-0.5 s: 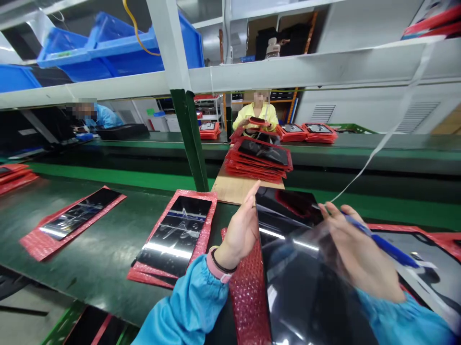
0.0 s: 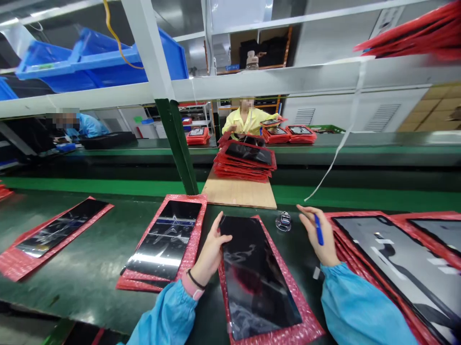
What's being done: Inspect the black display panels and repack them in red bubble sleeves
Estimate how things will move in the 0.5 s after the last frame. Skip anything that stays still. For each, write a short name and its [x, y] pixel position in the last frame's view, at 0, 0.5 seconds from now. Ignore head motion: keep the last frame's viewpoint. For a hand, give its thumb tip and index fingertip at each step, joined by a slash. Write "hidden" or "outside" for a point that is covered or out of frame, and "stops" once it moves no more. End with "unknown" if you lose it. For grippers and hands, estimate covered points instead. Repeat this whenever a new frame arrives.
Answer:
blue pen: [318, 229] [299, 220]
red bubble sleeve: [265, 283] [262, 274]
left hand: [233, 236]/[224, 212] [230, 247]/[209, 229]
right hand: [299, 211]/[303, 209] [286, 209]/[284, 206]

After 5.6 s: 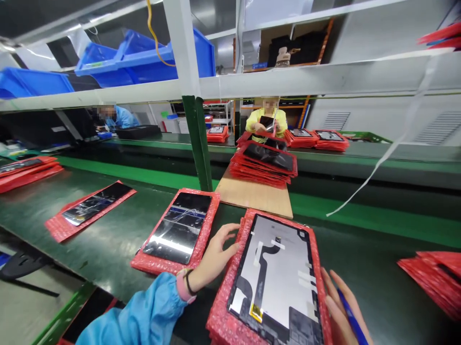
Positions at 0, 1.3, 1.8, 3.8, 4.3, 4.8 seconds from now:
blue pen: hidden outside [383, 282] hidden [434, 294] [392, 279]
black display panel with clear film: [277, 278] [287, 213] [290, 219] [306, 214] [338, 209] [294, 201]
stack of panels in red bubble sleeves: [270, 289] [275, 261] stops
left hand: [242, 246]/[242, 229] [264, 198]/[260, 179] [267, 191]/[261, 175] [289, 239]/[324, 242] [266, 192]/[264, 199] [231, 179]/[233, 177]

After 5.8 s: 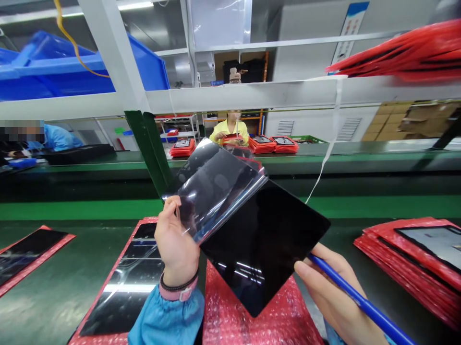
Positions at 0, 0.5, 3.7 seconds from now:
blue pen: [360, 300] hidden [372, 243]
black display panel with clear film: [245, 222] [238, 227] [304, 259]
left hand: [174, 202]/[177, 202] [174, 201]/[175, 207] [288, 299]/[248, 230]

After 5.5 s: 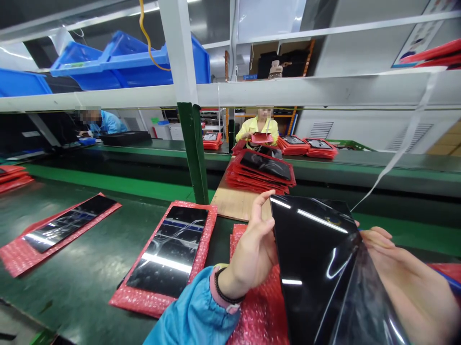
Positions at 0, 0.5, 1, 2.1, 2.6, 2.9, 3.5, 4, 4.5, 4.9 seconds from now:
blue pen: hidden hidden hidden [349, 268] [329, 252] [359, 266] outside outside outside outside
black display panel with clear film: [328, 273] [325, 277] [330, 290] [288, 324] [206, 271] [168, 257] [175, 249] stops
red bubble sleeve: [259, 302] [259, 302] [259, 302] [295, 340] [203, 289] [167, 267] [172, 258] [171, 255] stops
black display panel with clear film: hidden hidden hidden hidden outside outside outside outside outside [302, 334]
left hand: [276, 217]/[272, 192] [275, 211]/[268, 190] [270, 209]/[267, 193] [261, 273]/[249, 267] [193, 242]/[196, 230] [161, 236]/[168, 226] [182, 220]/[184, 210] [240, 290]/[242, 272] [244, 270]/[241, 258] [278, 289]/[274, 259]

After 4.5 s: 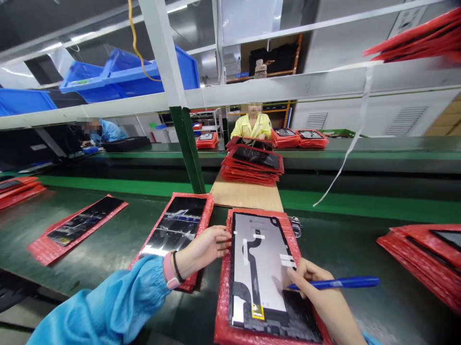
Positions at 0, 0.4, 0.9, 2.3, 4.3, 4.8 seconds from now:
blue pen: [335, 284] [356, 291] [390, 261] [360, 239] [372, 247] hidden
black display panel with clear film: [265, 273] [268, 265] [277, 222] [270, 194] [301, 197] [303, 187]
left hand: [232, 237]/[231, 230] [258, 247]/[257, 227] [252, 199]/[248, 188] [250, 187]/[247, 177] [283, 246]/[303, 257] [257, 197]/[261, 199]
right hand: [286, 267]/[304, 287] [301, 261]/[303, 268] [329, 220]/[318, 207] [301, 209]/[307, 222] [336, 222]/[319, 201] unknown

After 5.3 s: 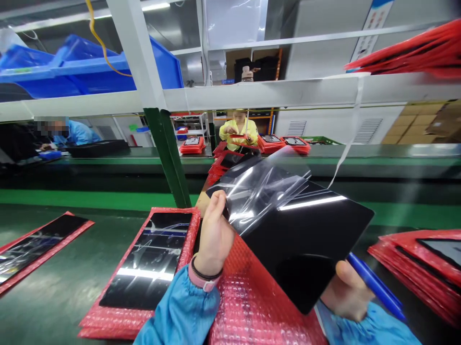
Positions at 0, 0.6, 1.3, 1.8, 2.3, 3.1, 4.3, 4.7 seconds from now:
blue pen: hidden [318, 292] [356, 294] [377, 299] [380, 291] [328, 282] [423, 262] [393, 246]
black display panel with clear film: [288, 225] [249, 200] [252, 213] [244, 220] [255, 241] [259, 244] [310, 260] [311, 258]
left hand: [222, 193]/[223, 193] [186, 193]/[189, 191] [189, 193]/[191, 193] [187, 192]/[188, 197] [202, 199]/[206, 207] [215, 219]/[220, 222] [267, 283]/[228, 220] [270, 303]/[249, 238]

